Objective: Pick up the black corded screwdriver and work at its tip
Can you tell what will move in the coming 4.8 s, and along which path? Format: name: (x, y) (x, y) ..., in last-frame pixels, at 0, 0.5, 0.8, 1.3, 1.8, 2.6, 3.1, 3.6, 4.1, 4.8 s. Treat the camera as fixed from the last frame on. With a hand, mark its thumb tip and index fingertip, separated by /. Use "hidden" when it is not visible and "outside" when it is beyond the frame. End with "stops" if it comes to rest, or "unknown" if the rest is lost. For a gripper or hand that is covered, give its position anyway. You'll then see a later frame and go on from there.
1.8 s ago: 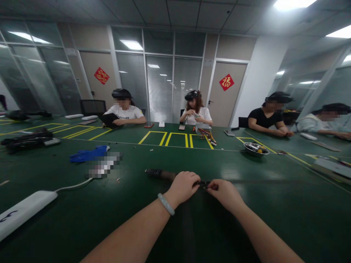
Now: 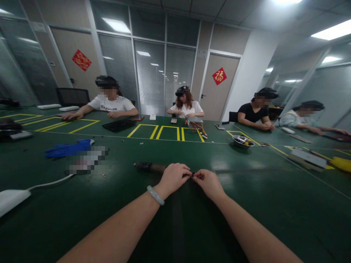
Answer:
black corded electric screwdriver: (163, 169) (163, 169) (163, 170) (219, 171) (230, 172) (254, 176) (254, 176) (255, 174) (238, 171) (169, 171)
left hand: (190, 176)/(192, 175) (189, 176)/(191, 174) (188, 178)/(195, 168) (185, 179)/(187, 158) (187, 178)/(185, 166) unknown
right hand: (195, 177)/(195, 177) (194, 175)/(193, 176) (194, 174)/(193, 174) (248, 178)/(248, 181) unknown

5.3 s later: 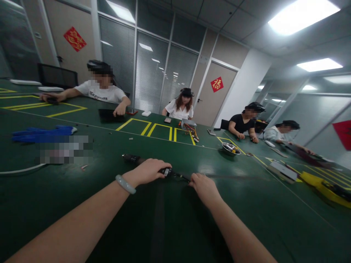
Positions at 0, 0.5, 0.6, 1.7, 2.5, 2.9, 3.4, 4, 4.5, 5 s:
left hand: (164, 175)/(172, 167) (171, 181)/(178, 170) (176, 182)/(179, 174) (176, 178)/(177, 177) (177, 178)/(176, 177) (177, 177)/(176, 177) (176, 178)/(176, 177) (176, 178)/(177, 176) (176, 177)/(177, 176) (175, 177)/(181, 171)
right hand: (190, 183)/(192, 182) (196, 180)/(199, 180) (197, 182)/(200, 183) (183, 180)/(182, 181) (183, 180)/(182, 182) (183, 178)/(181, 180) (183, 179)/(182, 180) (184, 178)/(183, 179) (183, 178)/(182, 179) (181, 176)/(181, 175)

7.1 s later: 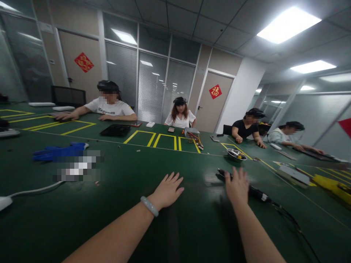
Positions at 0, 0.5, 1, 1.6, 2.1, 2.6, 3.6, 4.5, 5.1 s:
black corded electric screwdriver: (244, 187) (240, 184) (190, 181) (167, 181) (161, 178) (157, 180) (162, 181) stops
left hand: (184, 189)/(185, 178) (185, 190)/(184, 178) (194, 196)/(196, 173) (184, 188)/(188, 177) (175, 186)/(181, 175) (179, 190)/(180, 181) (186, 189)/(186, 188) stops
right hand: (228, 175)/(235, 170) (250, 181)/(254, 186) (197, 181)/(194, 174) (208, 197)/(209, 194) (212, 192)/(208, 193) (198, 189)/(198, 189) (195, 191)/(195, 192) (193, 190)/(193, 191) (192, 188)/(191, 189)

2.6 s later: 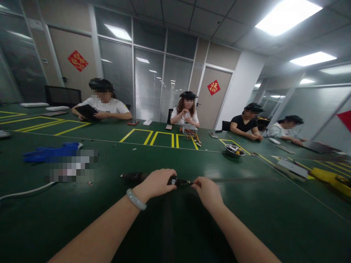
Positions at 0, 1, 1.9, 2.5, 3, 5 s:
black corded electric screwdriver: (150, 178) (155, 179) (154, 179) (153, 179) (152, 178) (241, 184)
left hand: (175, 188)/(176, 178) (182, 186)/(182, 186) (183, 186)/(183, 186) (182, 184)/(183, 184) (181, 187)/(183, 184) (178, 194)/(184, 182)
right hand: (194, 185)/(194, 186) (191, 188)/(191, 189) (189, 187)/(189, 188) (188, 185)/(187, 186) (187, 184)/(186, 184) (159, 202)/(158, 180)

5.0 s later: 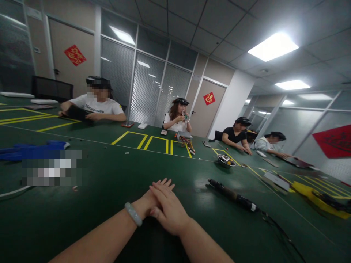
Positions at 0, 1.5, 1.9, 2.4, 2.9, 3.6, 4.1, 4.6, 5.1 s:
black corded electric screwdriver: (233, 195) (182, 190) (155, 186) (148, 184) (153, 186) (152, 186) stops
left hand: (170, 203)/(177, 190) (184, 206)/(188, 181) (176, 198)/(182, 182) (169, 197)/(174, 185) (174, 196)/(179, 193) (178, 193)/(181, 191) (178, 194)/(181, 191) (175, 195)/(177, 194) (176, 197)/(176, 196)
right hand: (151, 211)/(152, 187) (196, 183)/(189, 186) (184, 199)/(187, 187) (193, 195)/(194, 196) (184, 192)/(185, 192) (183, 195)/(182, 196) (184, 195)/(183, 196) (184, 196)/(184, 196) (184, 197)/(184, 199)

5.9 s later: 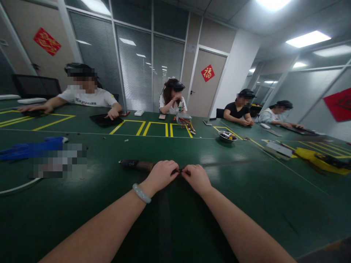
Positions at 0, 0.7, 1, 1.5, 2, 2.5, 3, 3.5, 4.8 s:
black corded electric screwdriver: (149, 167) (149, 167) (150, 167) (227, 168) (228, 168) (228, 168) (228, 168) (229, 168) (152, 172)
left hand: (178, 174)/(177, 172) (180, 176)/(179, 171) (177, 178)/(179, 158) (176, 178)/(175, 159) (174, 174)/(176, 165) (173, 177)/(176, 166) (174, 177)/(177, 166) (174, 176)/(177, 164) (181, 178)/(184, 169)
right hand: (183, 173)/(184, 174) (183, 171)/(182, 172) (187, 170)/(187, 169) (254, 177)/(255, 180) (215, 171)/(218, 158) (137, 213)/(138, 179) (190, 164)/(192, 150) (248, 164)/(246, 168) (202, 184)/(201, 179)

